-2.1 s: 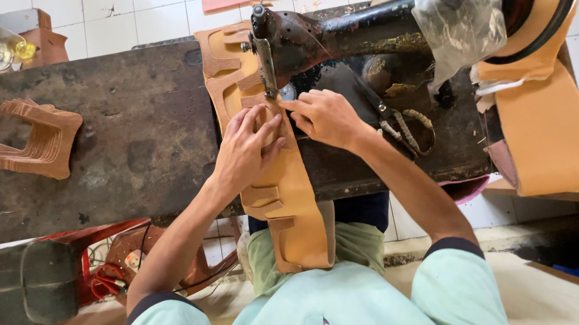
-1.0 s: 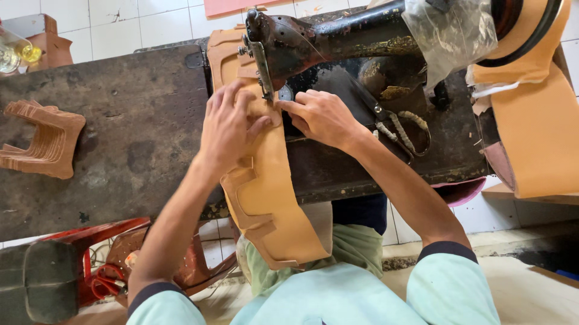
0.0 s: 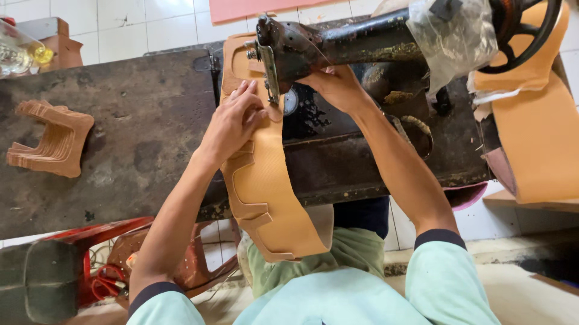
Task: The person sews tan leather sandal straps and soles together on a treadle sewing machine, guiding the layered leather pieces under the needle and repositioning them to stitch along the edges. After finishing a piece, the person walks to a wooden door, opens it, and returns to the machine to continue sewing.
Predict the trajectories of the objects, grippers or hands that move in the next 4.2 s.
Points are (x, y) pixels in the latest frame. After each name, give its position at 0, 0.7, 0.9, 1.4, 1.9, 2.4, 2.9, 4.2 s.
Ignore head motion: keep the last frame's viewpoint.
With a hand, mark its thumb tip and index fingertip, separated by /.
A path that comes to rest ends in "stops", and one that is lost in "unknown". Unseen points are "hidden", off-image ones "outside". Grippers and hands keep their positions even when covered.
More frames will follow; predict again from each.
long tan leather strip: (266, 161) (266, 161) (267, 162) (263, 157) (263, 154) (284, 150) (289, 139) (282, 142)
left hand: (264, 114)/(257, 105) (264, 115)/(257, 103) (266, 117)/(263, 97) (258, 107)/(265, 94) (258, 104)/(263, 92) (266, 116)/(261, 104) (270, 115)/(261, 108) (266, 99)/(263, 81)
right hand: (299, 73)/(294, 71) (295, 120)/(296, 120) (302, 81)/(314, 94) (299, 82)/(295, 88) (296, 84)/(292, 87) (298, 86)/(295, 87) (296, 85)/(304, 94) unknown

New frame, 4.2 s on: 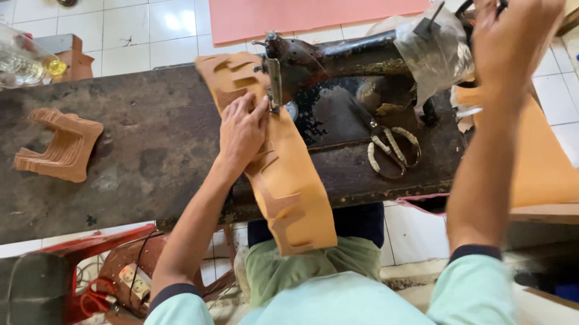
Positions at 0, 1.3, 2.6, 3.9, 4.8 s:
long tan leather strip: (280, 153) (276, 157) (272, 171) (270, 170) (247, 162)
U-shaped brown leather piece: hidden (162, 116) (284, 145) (277, 144) (266, 124)
left hand: (267, 112)/(264, 95) (174, 131)/(166, 132) (265, 132)/(272, 120) (284, 139)/(279, 121) (262, 130)/(267, 119)

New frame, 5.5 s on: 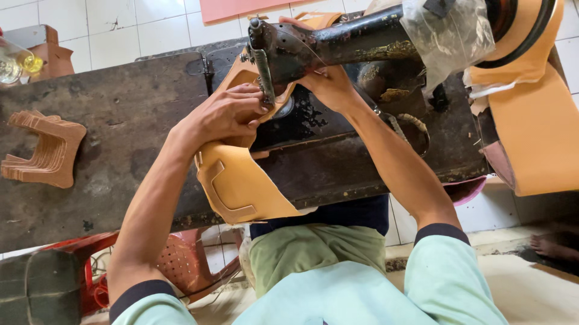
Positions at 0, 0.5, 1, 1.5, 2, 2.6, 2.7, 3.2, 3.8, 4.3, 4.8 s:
long tan leather strip: (242, 158) (241, 155) (263, 161) (275, 159) (274, 152) (276, 149) (276, 147) (278, 159) stops
U-shaped brown leather piece: (261, 122) (265, 119) (270, 125) (275, 132) (276, 137) (278, 138) (278, 137) (279, 132) (278, 131) (277, 129) (275, 127)
left hand: (254, 129)/(261, 112) (260, 128)/(262, 110) (273, 128)/(264, 108) (286, 136)/(270, 110) (290, 155)/(276, 121) (292, 154)/(276, 121) (291, 152)/(277, 120) (283, 143)/(276, 117) (280, 143)/(259, 137) stops
right hand: (290, 73)/(282, 58) (293, 74)/(284, 69) (286, 82)/(289, 83) (290, 188)/(304, 178) (301, 182)/(312, 176) (305, 183)/(314, 174) (306, 182)/(314, 172) (294, 121)/(283, 108) stops

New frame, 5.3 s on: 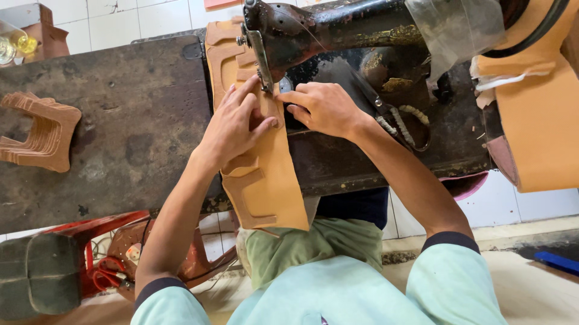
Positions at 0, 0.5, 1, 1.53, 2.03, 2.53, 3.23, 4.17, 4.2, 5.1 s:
long tan leather strip: (269, 144) (265, 140) (262, 135) (260, 132) (264, 132) (279, 133) (281, 131) (277, 124) (278, 124) (272, 116)
U-shaped brown leather piece: (271, 107) (270, 97) (264, 94) (251, 78) (249, 72) (250, 77) (254, 76) (252, 67) (252, 66) (253, 83)
left hand: (274, 122)/(252, 115) (267, 106)/(251, 92) (261, 103)/(259, 85) (254, 92)/(260, 80) (258, 95)/(258, 79) (264, 103)/(255, 93) (264, 106)/(255, 101) (260, 94)/(256, 73) (260, 93)/(254, 72) (236, 88)/(217, 69)
right hand: (290, 111)/(280, 98) (290, 109)/(280, 98) (292, 82)/(295, 81) (294, 71)/(306, 84) (293, 71)/(312, 86) (293, 68)/(301, 82) (290, 69)/(288, 70) unknown

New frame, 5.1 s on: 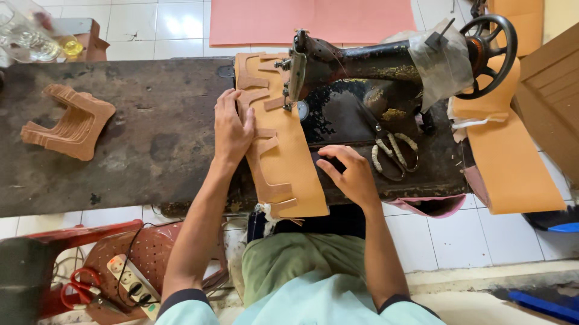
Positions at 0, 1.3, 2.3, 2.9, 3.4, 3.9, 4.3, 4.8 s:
long tan leather strip: (280, 137) (279, 138) (279, 143) (279, 144) (282, 149) (275, 151) (277, 156) (271, 156)
U-shaped brown leather piece: hidden (227, 118) (288, 144) (289, 143) (289, 144) (284, 141) (284, 142) (279, 133)
left hand: (252, 110)/(238, 91) (230, 143)/(229, 143) (276, 129)/(280, 120) (276, 129)/(281, 119) (296, 131)/(288, 119) (293, 133)/(288, 119) (291, 134)/(286, 120) (283, 136)/(282, 120)
right hand: (320, 162)/(323, 152) (333, 44)/(307, 39) (290, 194)/(297, 135) stops

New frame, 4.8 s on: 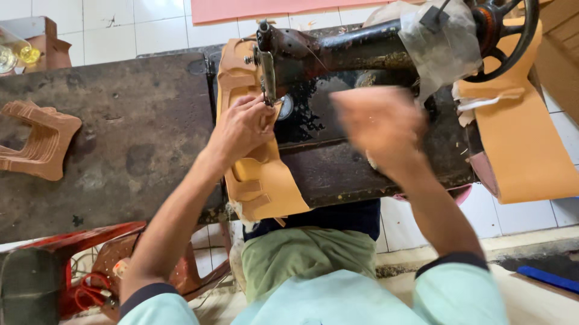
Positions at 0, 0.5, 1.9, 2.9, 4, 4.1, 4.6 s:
long tan leather strip: (261, 152) (252, 151) (263, 156) (268, 150) (276, 154) (275, 154) (267, 150)
U-shaped brown leather piece: (267, 126) (260, 120) (266, 130) (276, 137) (275, 133) (274, 132) (272, 122)
left hand: (272, 129)/(269, 112) (257, 128)/(262, 113) (271, 131)/(265, 115) (276, 165)/(271, 121) (277, 146)/(270, 120) (275, 145)/(269, 118) (269, 133)/(256, 108)
right hand: (354, 99)/(358, 91) (295, 73)/(292, 65) (294, 83)/(291, 86) (292, 188)/(304, 184) (292, 130)/(280, 114) (292, 130)/(279, 114) (291, 129)/(275, 112)

